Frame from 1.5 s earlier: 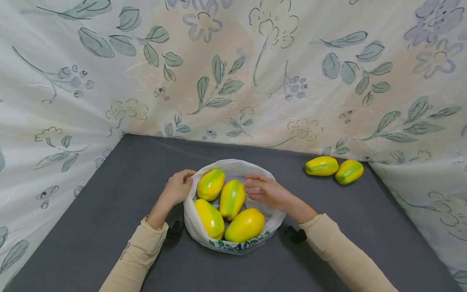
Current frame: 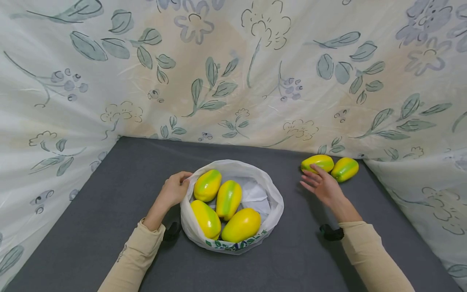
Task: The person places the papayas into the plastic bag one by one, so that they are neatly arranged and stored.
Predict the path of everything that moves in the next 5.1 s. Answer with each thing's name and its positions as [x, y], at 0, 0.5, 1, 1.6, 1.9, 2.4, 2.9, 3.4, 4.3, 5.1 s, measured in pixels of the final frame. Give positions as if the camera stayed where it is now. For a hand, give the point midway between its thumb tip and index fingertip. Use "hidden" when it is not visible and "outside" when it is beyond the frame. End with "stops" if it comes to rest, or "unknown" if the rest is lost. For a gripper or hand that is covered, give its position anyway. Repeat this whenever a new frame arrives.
yellow-green papaya: [344, 170] [344, 170] [344, 170] [344, 170] [344, 170] [344, 170] [344, 170] [344, 169] [345, 171] [357, 177]
right hand: [314, 165] [337, 165] [356, 166] [369, 170] [373, 172] [371, 170] [364, 167] [362, 166] [359, 164] [371, 171]

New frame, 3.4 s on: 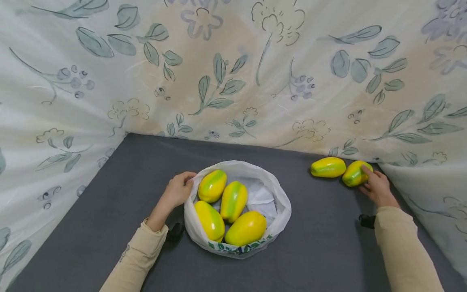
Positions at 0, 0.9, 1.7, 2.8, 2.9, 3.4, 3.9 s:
yellow-green papaya: [358, 174] [359, 176] [372, 183] [362, 177] [360, 177] [349, 175] [335, 173]
right hand: [376, 169] [374, 168] [387, 176] [375, 171] [373, 171] [365, 171] [349, 168]

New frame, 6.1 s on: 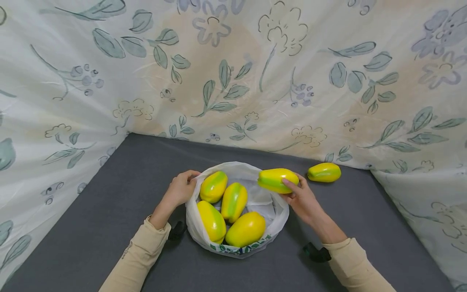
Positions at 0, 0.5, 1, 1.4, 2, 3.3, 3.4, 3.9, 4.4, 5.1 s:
yellow-green papaya: [279, 181] [273, 179] [260, 182] [255, 179] [251, 180] [247, 179] stops
right hand: [290, 176] [285, 174] [271, 177] [269, 178] [267, 180] [265, 181] [266, 181] [276, 184] [302, 172] [329, 169]

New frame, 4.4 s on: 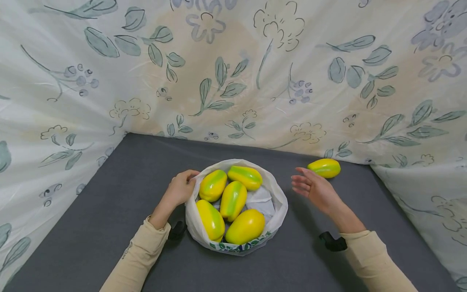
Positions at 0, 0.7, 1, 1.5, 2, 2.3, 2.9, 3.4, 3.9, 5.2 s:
right hand: [300, 169] [328, 166] [336, 168] [348, 171] [356, 175] [358, 174] [356, 173] [352, 170] [345, 165] [342, 161]

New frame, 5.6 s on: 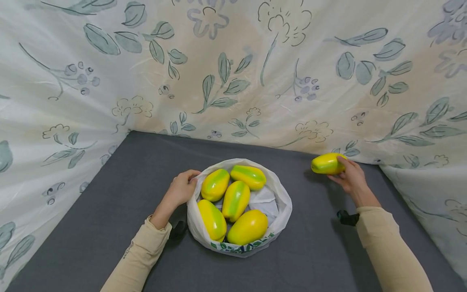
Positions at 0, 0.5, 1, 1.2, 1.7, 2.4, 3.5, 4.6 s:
yellow-green papaya: [329, 164] [320, 160] [308, 161] [302, 163] [289, 171] [278, 186] [273, 197] [272, 205]
right hand: [347, 156] [337, 151] [324, 151] [315, 152] [301, 159] [285, 172] [280, 183] [276, 195]

